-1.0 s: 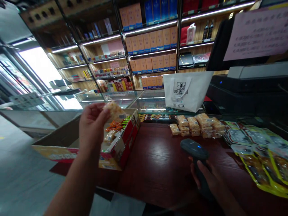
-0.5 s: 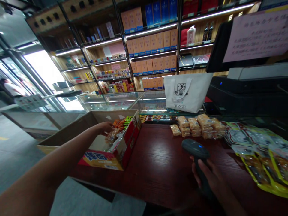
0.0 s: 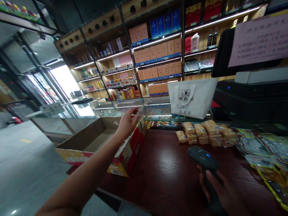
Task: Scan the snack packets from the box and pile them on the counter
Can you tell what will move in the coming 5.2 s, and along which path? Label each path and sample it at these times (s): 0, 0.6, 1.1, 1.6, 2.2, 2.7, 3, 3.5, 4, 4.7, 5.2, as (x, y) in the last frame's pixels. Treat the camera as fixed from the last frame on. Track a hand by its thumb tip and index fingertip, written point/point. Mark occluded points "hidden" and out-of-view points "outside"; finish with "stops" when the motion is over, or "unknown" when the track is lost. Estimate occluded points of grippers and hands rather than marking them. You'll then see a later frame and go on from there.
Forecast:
handheld barcode scanner: (205, 163) (215, 161) (214, 155) (214, 153) (220, 155) (213, 155) (206, 157) (205, 156) (205, 156) (204, 157) (206, 161)
clear-wrapped golden snack packet: (189, 127) (189, 127) (189, 127) (184, 125) (203, 148) (185, 144) (176, 137) (176, 138) (177, 137) (175, 138) (124, 119)
left hand: (139, 116)/(139, 109) (175, 136)/(174, 131) (180, 131)/(179, 129) (184, 128)/(183, 132) (197, 159)/(194, 160) (187, 150)/(178, 136) (173, 138)/(167, 135) (174, 139)/(167, 134) (175, 139)/(167, 134) (174, 139)/(167, 134) (122, 118)/(114, 112)
right hand: (204, 170)/(198, 172) (212, 164)/(204, 162) (213, 159)/(205, 161) (214, 156)/(207, 161) (209, 156)/(208, 156) (207, 158)/(204, 158) (208, 161)/(200, 162) (211, 160)/(199, 163) (210, 160)/(200, 164) (211, 162)/(200, 165) (210, 167)/(198, 166)

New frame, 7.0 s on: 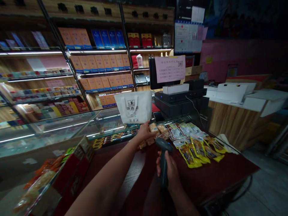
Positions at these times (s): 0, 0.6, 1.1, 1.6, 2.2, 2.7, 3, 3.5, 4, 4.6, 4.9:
handheld barcode scanner: (164, 150) (159, 152) (156, 153) (149, 161) (151, 163) (150, 166) (151, 165) (155, 155) (163, 150) (156, 154) (157, 153)
clear-wrapped golden snack packet: (153, 128) (145, 158) (133, 152) (125, 150) (106, 152) (43, 168) (41, 179) hidden hidden hidden hidden
clear-wrapped golden snack packet: (147, 135) (147, 135) (147, 135) (147, 135) (147, 135) (147, 135) (147, 135) (147, 135) (147, 132) (143, 161) (143, 164)
left hand: (155, 134)/(151, 123) (150, 169)/(142, 149) (129, 153)/(127, 148) (121, 151)/(119, 146) (105, 155)/(99, 147) (43, 162)/(42, 160) (59, 171)/(56, 171) (109, 140)/(111, 133) (147, 140)/(146, 128) (149, 170)/(140, 153) (139, 161)/(139, 157)
right hand: (166, 150)/(158, 153) (150, 161)/(154, 157) (154, 158)/(153, 160) (152, 165)/(148, 171) (153, 167)/(148, 174) (152, 170)/(147, 172) (153, 169)/(148, 171) (158, 158)/(151, 162) (166, 151)/(157, 154) (149, 163)/(152, 159) (149, 164)/(152, 160)

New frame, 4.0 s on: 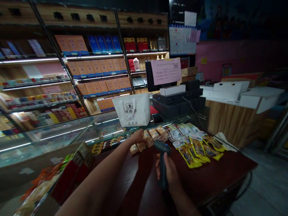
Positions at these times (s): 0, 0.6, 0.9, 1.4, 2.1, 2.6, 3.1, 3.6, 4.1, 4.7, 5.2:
handheld barcode scanner: (162, 151) (156, 156) (157, 155) (149, 164) (149, 166) (149, 166) (151, 167) (151, 168) (151, 167) (155, 141) (154, 142)
clear-wrapped golden snack packet: (146, 134) (143, 164) (143, 167) (124, 158) (124, 157) (125, 157) (102, 160) (8, 199) (20, 204) hidden hidden
left hand: (146, 142)/(146, 130) (149, 172)/(140, 156) (139, 164)/(139, 160) (118, 157)/(118, 153) (119, 156)/(118, 152) (119, 157)/(119, 153) (94, 164)/(94, 157) (17, 173)/(1, 185) (35, 184)/(22, 192) (131, 156)/(132, 148) unknown
right hand: (166, 153)/(157, 156) (149, 165)/(152, 161) (149, 167)/(152, 162) (150, 170)/(148, 177) (150, 170)/(147, 177) (151, 171)/(148, 177) (152, 172)/(149, 176) (152, 172)/(149, 176) (151, 172)/(148, 175) (155, 143)/(151, 147) (154, 144)/(151, 149)

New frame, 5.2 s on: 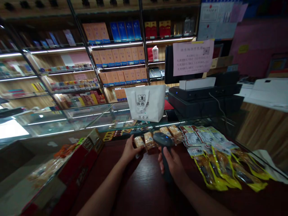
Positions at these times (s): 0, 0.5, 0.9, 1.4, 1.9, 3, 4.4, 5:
handheld barcode scanner: (165, 143) (157, 153) (155, 156) (153, 158) (153, 158) (155, 161) (163, 145) (158, 150)
clear-wrapped golden snack packet: (138, 150) (135, 155) (133, 150) (129, 147) (130, 147) hidden hidden hidden
clear-wrapped golden snack packet: (149, 139) (149, 139) (149, 139) (149, 139) (149, 139) (149, 139) (148, 138) (148, 160)
right hand: (164, 148)/(160, 151) (151, 162)/(154, 160) (151, 166)/(155, 170) (151, 166)/(155, 171) (151, 166)/(155, 174) (153, 167)/(155, 174) (160, 150)/(159, 154) (151, 162)/(155, 158)

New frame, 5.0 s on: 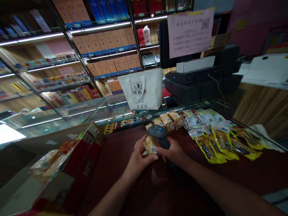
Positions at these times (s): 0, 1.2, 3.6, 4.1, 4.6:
handheld barcode scanner: (160, 135) (155, 144) hidden hidden hidden
clear-wrapped golden snack packet: (150, 146) (130, 136) hidden hidden hidden
clear-wrapped golden snack packet: (149, 127) (149, 127) (153, 136) (137, 157) (128, 146)
left hand: (155, 155)/(148, 136) (126, 138)/(122, 134) (160, 141)/(153, 129) (148, 169)/(140, 144) (140, 156)/(132, 141)
right hand: (153, 147)/(157, 143) (155, 152)/(159, 157) unknown

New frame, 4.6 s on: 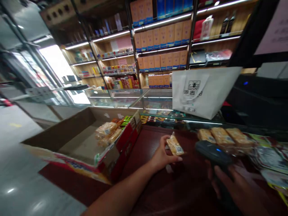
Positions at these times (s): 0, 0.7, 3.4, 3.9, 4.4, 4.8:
handheld barcode scanner: hidden (215, 160) hidden (241, 147) (257, 147) (233, 147)
clear-wrapped golden snack packet: (175, 146) (176, 138) hidden hidden hidden hidden
clear-wrapped golden snack packet: (207, 136) (207, 136) (207, 136) (207, 136) (201, 139) (195, 142)
left hand: (184, 162)/(172, 140) (172, 138)/(166, 132) unknown

